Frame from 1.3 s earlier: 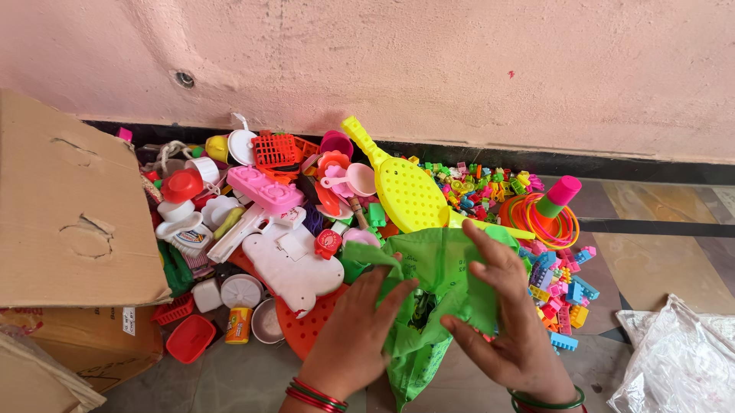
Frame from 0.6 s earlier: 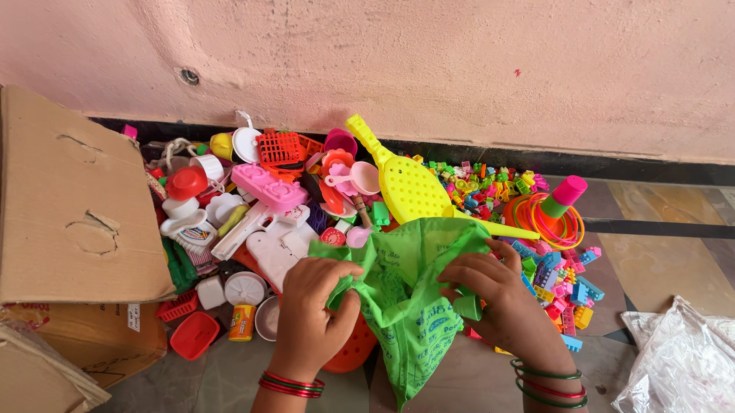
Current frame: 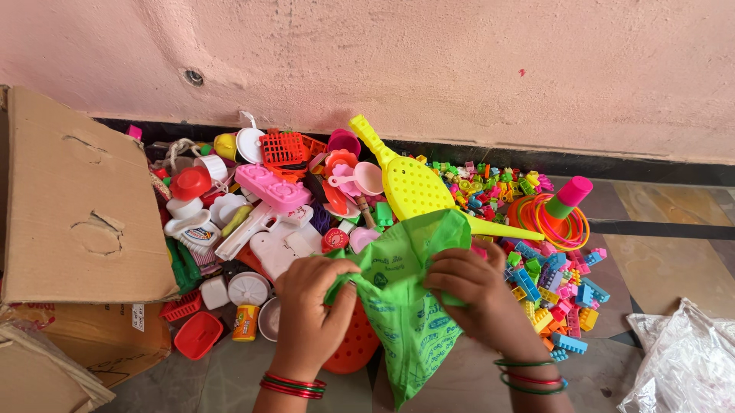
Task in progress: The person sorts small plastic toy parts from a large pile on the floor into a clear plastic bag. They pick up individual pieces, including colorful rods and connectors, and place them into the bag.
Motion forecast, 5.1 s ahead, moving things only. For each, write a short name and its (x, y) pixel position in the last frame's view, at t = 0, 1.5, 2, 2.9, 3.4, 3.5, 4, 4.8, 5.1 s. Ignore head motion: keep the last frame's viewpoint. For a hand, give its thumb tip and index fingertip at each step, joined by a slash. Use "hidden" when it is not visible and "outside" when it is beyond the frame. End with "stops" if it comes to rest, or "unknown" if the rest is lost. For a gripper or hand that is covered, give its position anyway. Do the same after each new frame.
green printed carry bag: (408, 296) (438, 283) (413, 297) (414, 298) (358, 316) (337, 313) (297, 126) (336, 148) (336, 148)
left hand: (352, 284)/(354, 270) (421, 293)/(370, 251) (410, 313)/(408, 295) (407, 292)/(390, 263) (378, 275)/(349, 240) (373, 265)/(332, 229) (308, 245)/(286, 231) (313, 266)/(296, 254) (268, 312)/(250, 297)
right hand: (435, 298)/(428, 286) (448, 267)/(449, 250) (423, 315)/(428, 267) (417, 275)/(441, 238) (385, 320)/(388, 272) (389, 302)/(387, 257) (375, 138)/(393, 139) (366, 180)/(371, 174) (427, 199)/(430, 196)

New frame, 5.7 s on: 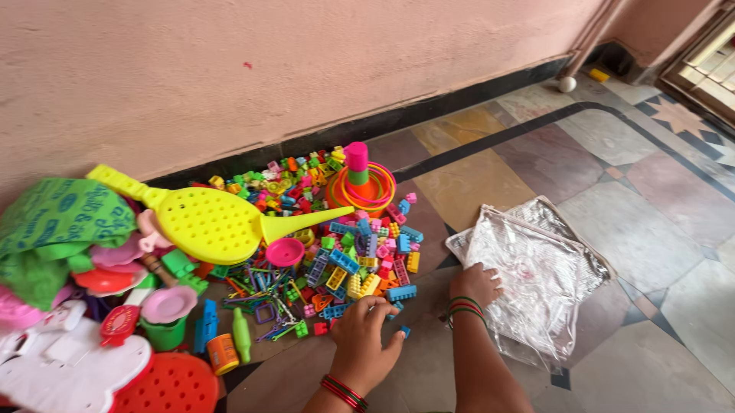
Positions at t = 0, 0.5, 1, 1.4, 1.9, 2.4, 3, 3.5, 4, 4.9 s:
small clear plastic bag: (459, 307) (443, 181) (342, 283) (410, 290) (387, 260) (361, 261) (361, 261) (360, 265) (364, 265) (425, 296)
small orange toy can: (223, 353) (223, 353) (223, 353) (223, 353) (223, 353) (416, 324) (415, 345) (414, 372) stops
green toy rolling pin: (241, 335) (241, 335) (241, 335) (241, 335) (241, 335) (432, 308) (432, 344) (431, 393) stops
blue plastic toy piece: (206, 326) (206, 326) (206, 326) (206, 326) (206, 326) (206, 326) (206, 326) (427, 306) (434, 314) (434, 314)
small green connector piece: hidden hidden hidden hidden hidden hidden hidden hidden (441, 273) (462, 280)
left hand: (401, 336)/(393, 312) (359, 334)/(348, 314) (315, 293)/(320, 284) (414, 298)/(406, 293) (375, 287)/(358, 257) (357, 274)/(314, 248) (360, 273)/(322, 246) (356, 271)/(319, 245) (362, 270)/(336, 239) (427, 304)/(426, 254)
right hand: (470, 271)/(479, 270) (469, 221)/(465, 212) (394, 326)/(381, 316) (469, 358)/(450, 275) (475, 295)/(463, 282) (409, 338)/(419, 309) (396, 336)/(413, 315) (402, 337)/(416, 330) (414, 298)/(417, 297) (467, 291)/(459, 280)

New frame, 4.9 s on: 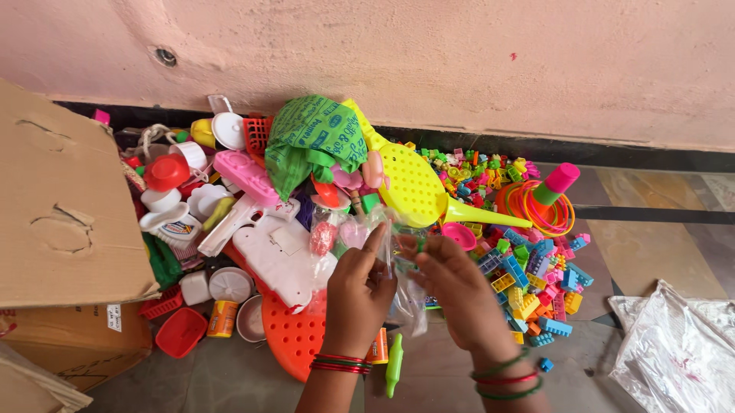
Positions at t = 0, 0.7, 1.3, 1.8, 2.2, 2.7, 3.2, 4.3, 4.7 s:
bunch of green and blue rods and connectors: hidden hidden hidden hidden hidden hidden hidden (459, 226) (407, 246)
left hand: (387, 271)/(383, 221) (375, 261)/(371, 222) (376, 258)/(366, 219) (386, 261)/(372, 222) stops
right hand: (425, 255)/(417, 245) (460, 230)/(464, 224) (401, 291)/(408, 277) (468, 231)/(474, 225) (422, 250)/(427, 231) (421, 258)/(420, 235) (437, 311)/(437, 291) (460, 236)/(461, 235) (414, 256)/(414, 235)

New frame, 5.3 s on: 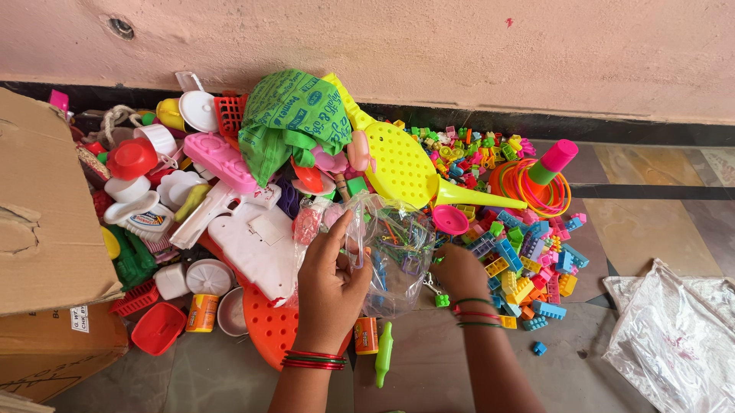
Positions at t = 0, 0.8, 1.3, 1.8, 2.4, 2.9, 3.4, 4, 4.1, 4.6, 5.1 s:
small clear plastic bag: (386, 252) (385, 251) (386, 252) (384, 252) (384, 250) (384, 249) (383, 248) (378, 251) (381, 251) (381, 247) (378, 239)
bunch of thin toy rods: hidden hidden (436, 253) (417, 222) hidden hidden hidden hidden hidden hidden hidden
left hand: (367, 257)/(351, 213) (366, 256)/(349, 210) (364, 257)/(349, 212) (370, 257)/(355, 212) (364, 254)/(349, 209) (364, 254)/(348, 211) (362, 255)/(347, 212) (364, 260)/(352, 212) (362, 261)/(348, 212) (360, 257)/(346, 211) (340, 250)/(326, 210)
right hand: (430, 264)/(439, 256) (423, 269)/(429, 268) (433, 252)/(437, 251) (419, 235)/(415, 222) (449, 219)/(450, 204) (435, 253)/(431, 242) (434, 249)/(430, 237) (399, 252)/(405, 220) (404, 242)/(411, 216) (407, 268)/(397, 232) (458, 212)/(453, 193)

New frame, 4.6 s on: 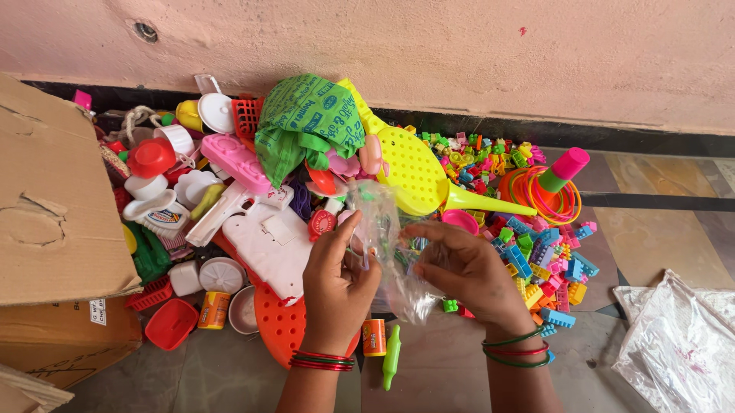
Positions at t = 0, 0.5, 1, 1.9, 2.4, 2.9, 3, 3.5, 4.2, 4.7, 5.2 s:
small white toy rod: hidden (436, 298) (436, 298) (436, 298) (436, 298) (436, 298) (436, 298) (436, 298) (436, 298) (449, 254) (460, 214)
left hand: (371, 259)/(359, 214) (352, 252)/(339, 212) (364, 251)/(350, 214) (365, 252)/(350, 215) (376, 256)/(365, 218) stops
right hand: (417, 271)/(409, 236) (469, 217)/(464, 199) (450, 278)/(460, 272) (455, 267)/(461, 265) (438, 242)/(440, 220) (459, 254)/(468, 248) (459, 266)/(465, 260) (459, 252)/(468, 250) (446, 232)/(452, 215) (424, 284)/(435, 284) (458, 228)/(464, 220)

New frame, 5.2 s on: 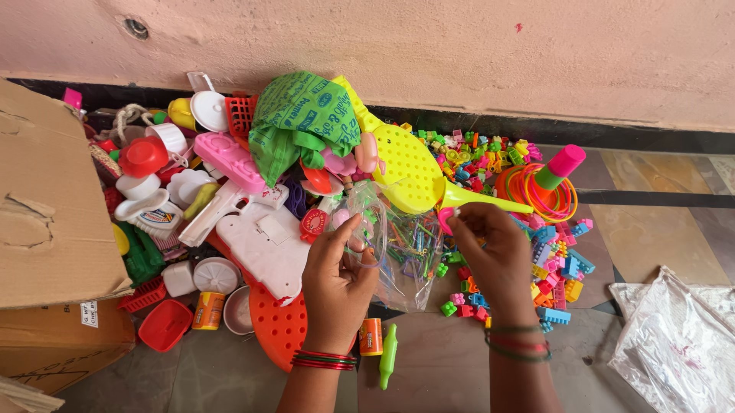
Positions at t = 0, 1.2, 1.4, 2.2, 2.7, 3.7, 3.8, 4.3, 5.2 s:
bunch of orange and teal rods and connectors: hidden hidden hidden hidden hidden hidden (448, 237) (445, 204) hidden
right hand: (454, 226)/(460, 218) (415, 275)/(415, 257) (410, 275)/(412, 265) (419, 234)/(429, 217) (436, 263)/(437, 259) (439, 255)/(445, 249) (447, 248)/(450, 239) (443, 229)/(448, 216) (422, 246)/(419, 223)

